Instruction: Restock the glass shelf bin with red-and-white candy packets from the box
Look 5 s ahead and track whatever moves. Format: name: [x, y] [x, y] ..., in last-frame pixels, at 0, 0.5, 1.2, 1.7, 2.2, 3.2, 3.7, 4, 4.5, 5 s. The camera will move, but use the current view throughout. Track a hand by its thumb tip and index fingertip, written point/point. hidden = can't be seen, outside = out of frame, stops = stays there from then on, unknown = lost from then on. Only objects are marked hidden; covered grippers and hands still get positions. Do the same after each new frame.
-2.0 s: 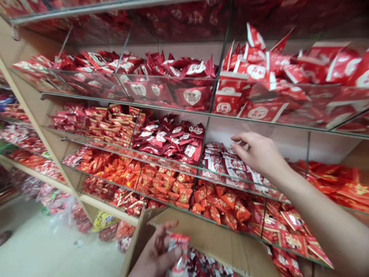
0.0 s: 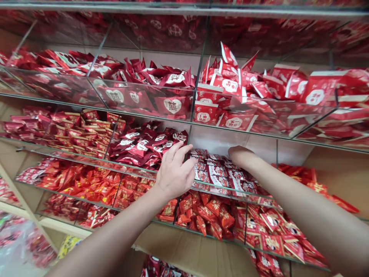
left hand: [192, 168]/[197, 162] [192, 167]/[197, 162] [192, 168]/[197, 162] [186, 167]/[196, 162] [186, 167]/[195, 163] [207, 191]/[199, 183] [219, 203]/[194, 189] [217, 202]/[195, 188] [219, 197]/[210, 172] [222, 196]/[200, 188]
right hand: [234, 160]/[231, 158] [202, 166]/[202, 166] [202, 166]/[200, 168] [196, 179]/[190, 166] [193, 171]/[193, 168] [198, 177]/[193, 173] [198, 169]/[194, 169] [199, 165]/[196, 166] [204, 165]/[200, 166] [204, 167]/[197, 166]

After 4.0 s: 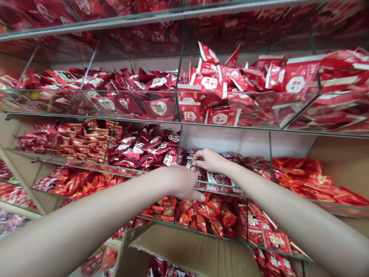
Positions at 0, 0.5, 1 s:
left hand: [208, 199]/[189, 186] [211, 194]/[204, 171] [213, 193]/[195, 187]

